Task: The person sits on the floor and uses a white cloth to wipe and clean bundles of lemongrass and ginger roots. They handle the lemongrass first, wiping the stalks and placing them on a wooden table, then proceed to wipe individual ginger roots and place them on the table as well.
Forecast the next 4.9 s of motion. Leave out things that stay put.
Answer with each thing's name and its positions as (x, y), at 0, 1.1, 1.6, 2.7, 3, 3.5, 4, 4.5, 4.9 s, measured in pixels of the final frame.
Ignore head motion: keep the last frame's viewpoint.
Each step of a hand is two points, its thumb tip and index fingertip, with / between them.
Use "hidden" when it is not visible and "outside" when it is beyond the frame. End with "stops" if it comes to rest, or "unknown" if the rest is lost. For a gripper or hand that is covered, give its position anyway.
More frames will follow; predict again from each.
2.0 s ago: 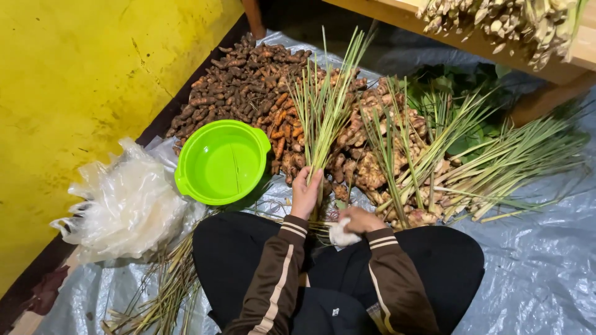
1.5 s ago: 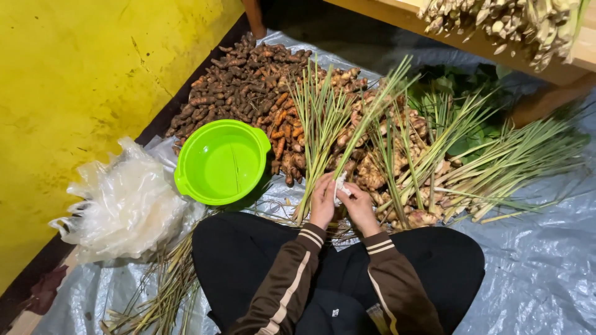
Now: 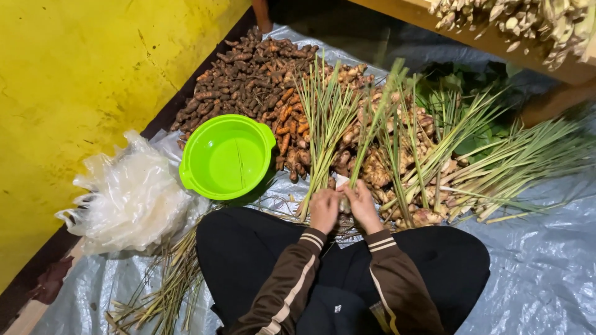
white cloth: (342, 183) (346, 195) stops
thick lemongrass bundle: (324, 130) (315, 129) (300, 125) (346, 63) outside outside outside outside outside
few lemongrass stalks: (373, 128) (388, 121) (310, 130) (346, 69) outside outside outside outside outside
left hand: (338, 195)/(339, 196) (334, 181)/(328, 172) (337, 161)/(330, 155) (370, 119)/(362, 118) (466, 26)/(453, 16) outside (506, 37)/outside (496, 32)/outside (494, 34)/outside
right hand: (344, 188)/(339, 187) (359, 178)/(353, 178) (354, 179)/(341, 180) (359, 158)/(371, 137) (436, 76)/(456, 53) outside outside (542, 3)/outside (521, 6)/(529, 3)

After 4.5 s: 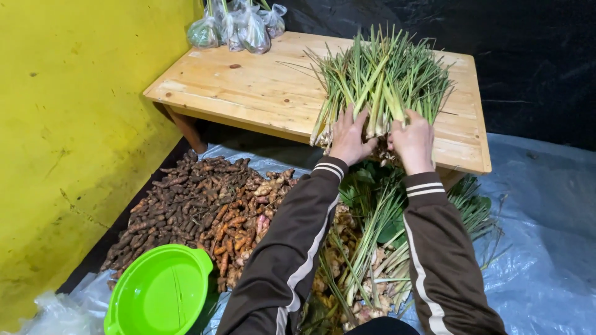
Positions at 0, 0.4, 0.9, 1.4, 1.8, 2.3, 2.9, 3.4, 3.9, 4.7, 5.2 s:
white cloth: (289, 299) (289, 299) (289, 299) (294, 306) (295, 297) (291, 291) (282, 295) (296, 307) (306, 280) (311, 291) (354, 277)
thick lemongrass bundle: (382, 88) (377, 94) (371, 129) stops
slim lemongrass bunch: hidden hidden hidden (317, 249) (310, 242) (265, 245) (239, 241) (250, 242) (258, 237) (306, 249) (270, 244)
green lemongrass stalk: hidden hidden hidden hidden (346, 241) (346, 241) (346, 241) (346, 241) (346, 241) (346, 241) (348, 220)
left hand: (375, 142)/(367, 111) (368, 150)/(360, 108) (313, 235)/(312, 216) (290, 298)/(288, 286) (298, 310)/(296, 295) (267, 302)/(274, 294) (276, 292)/(278, 280) (284, 292)/(286, 279) (277, 282)/(282, 274) (291, 307)/(298, 298) (283, 297)/(284, 295)
right hand: (397, 124)/(403, 115) (383, 127)/(390, 121) (371, 201)/(371, 200) (324, 284)/(338, 271) (307, 279)/(315, 275) (289, 303)/(296, 273) (283, 299)/(285, 285) (295, 286)/(293, 283) (300, 297)/(309, 272) (316, 272)/(315, 273) (358, 260)/(370, 255)

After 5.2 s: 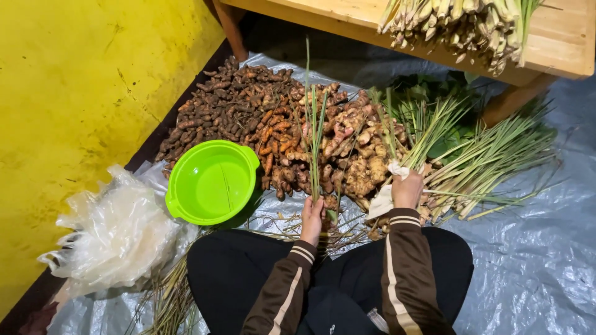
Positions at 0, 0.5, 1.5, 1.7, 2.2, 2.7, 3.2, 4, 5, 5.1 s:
white cloth: (387, 192) (346, 178) (328, 195) (333, 188) (319, 196) (328, 202) (322, 198) (333, 206) (335, 227) (335, 227)
slim lemongrass bunch: (315, 144) (323, 149) (317, 140) (325, 146) (302, 140) (300, 139) (292, 138) (308, 140) stops
green lemongrass stalk: (390, 135) (355, 106) (325, 135) (334, 140) hidden hidden hidden hidden hidden hidden
pale lemongrass stalk: hidden hidden hidden hidden hidden hidden hidden (396, 168) (389, 157) (371, 161)
left hand: (320, 199)/(321, 197) (335, 201)/(330, 198) (330, 202)/(321, 191) (331, 203)/(322, 188) (315, 186)/(312, 174) (323, 191)/(324, 183) (319, 190)/(323, 185) (326, 193)/(332, 189) stops
right hand: (394, 176)/(406, 173) (346, 159)/(350, 164) (322, 201)/(328, 192) (326, 195)/(336, 182) (311, 212)/(314, 197) (322, 207)/(326, 201) (322, 208)/(321, 200) (334, 204)/(334, 197) (369, 182)/(378, 172) (354, 187)/(361, 176)

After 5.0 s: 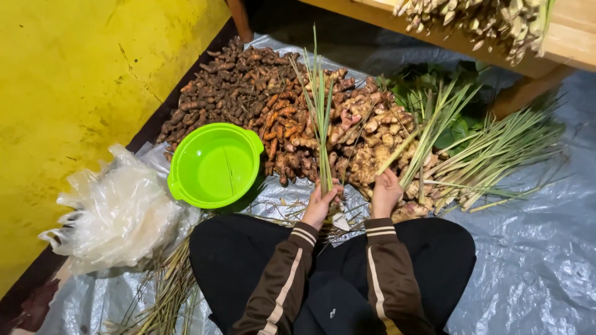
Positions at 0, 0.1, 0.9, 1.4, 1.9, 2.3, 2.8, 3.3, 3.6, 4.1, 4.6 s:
white cloth: (340, 221) (340, 221) (328, 210) (325, 187) (334, 188) (322, 198) (328, 211) (338, 196) (326, 184) (318, 187) (308, 178)
slim lemongrass bunch: (321, 130) (318, 131) (306, 135) (310, 137) (314, 143) (295, 139) (311, 134) (297, 127) (306, 123) (295, 123) (279, 119)
pale lemongrass stalk: (399, 152) (380, 156) (321, 167) (325, 150) (336, 155) (346, 160) (317, 147) (304, 140) (317, 136) (305, 135) (291, 132)
left hand: (335, 189)/(336, 180) (334, 188)/(334, 181) (325, 190)/(320, 182) (319, 198)/(317, 189) (326, 199)/(324, 194) (319, 190)/(316, 193) (329, 186)/(324, 186) (314, 178)/(314, 182) (330, 184)/(319, 178) (321, 187)/(311, 181) (313, 178)/(302, 173)
right hand: (375, 176)/(385, 167) (360, 181)/(367, 170) (332, 217)/(332, 204) (317, 199)/(317, 194) (339, 185)/(339, 174) (321, 198)/(321, 188) (323, 203)/(322, 200) (349, 174)/(343, 179) (350, 160)/(347, 158) (357, 145)/(357, 144) (332, 200)/(333, 201)

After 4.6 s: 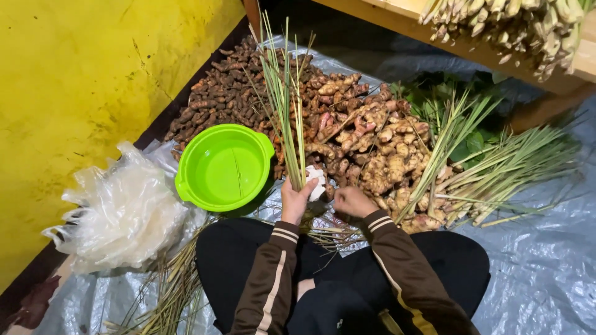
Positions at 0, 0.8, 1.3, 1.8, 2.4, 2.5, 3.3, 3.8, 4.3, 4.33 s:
white cloth: (315, 181) (323, 187) (326, 191) (333, 197) (333, 205) (336, 202) (357, 194) (349, 190) (339, 185) (339, 185)
slim lemongrass bunch: (287, 121) (292, 123) (300, 123) (311, 123) (306, 130) (306, 129) (305, 120) (334, 126) (317, 114) (317, 114)
pale lemongrass stalk: (300, 135) (305, 138) (312, 138) (323, 138) hidden hidden hidden hidden hidden hidden
left hand: (319, 181)/(308, 176) (323, 184)/(311, 178) (326, 187)/(314, 180) (320, 179)/(325, 178) (315, 173)/(322, 179) (322, 172)/(327, 175) (331, 169)/(335, 176) (329, 172)/(340, 178) (335, 176)/(336, 173) (335, 177)/(336, 175)
right hand: (337, 204)/(338, 205) (347, 193)/(347, 187) (339, 190)/(333, 186) (325, 203)/(332, 193) (319, 211)/(327, 197) (325, 206)/(332, 196) (355, 177)/(358, 178) (339, 185)/(338, 175) (341, 192)/(338, 175) (348, 188)/(347, 176)

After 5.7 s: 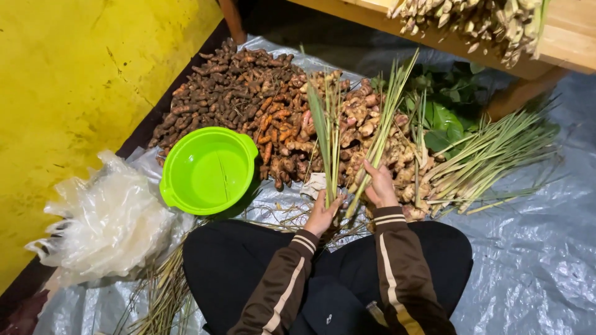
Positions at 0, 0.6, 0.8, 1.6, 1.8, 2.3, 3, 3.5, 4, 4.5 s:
white cloth: (315, 185) (315, 185) (315, 185) (315, 185) (315, 185) (315, 185) (315, 185) (310, 192) (301, 188) (298, 185)
slim lemongrass bunch: (328, 140) (325, 150) (326, 150) (323, 153) (322, 153) (320, 147) (309, 140) (300, 137) (322, 138) (284, 131)
leafy lemongrass bunch: (384, 130) (369, 132) (364, 132) (357, 130) (353, 124) stops
left hand: (339, 199)/(336, 193) (346, 205)/(333, 194) (341, 201)/(329, 192) (336, 199)/(327, 195) (332, 199)/(325, 192) (329, 196)/(320, 186) (317, 188)/(312, 182) (311, 188)/(307, 181) (323, 203)/(324, 195) (310, 185)/(304, 178)
right hand: (367, 160)/(364, 158) (346, 175)/(350, 166) (344, 182)/(346, 168) (342, 186)/(335, 175) (332, 189)/(323, 184) (333, 210)/(330, 215) (336, 186)/(337, 185) (333, 182)/(331, 179) (329, 184)/(325, 176) (319, 190)/(315, 182)

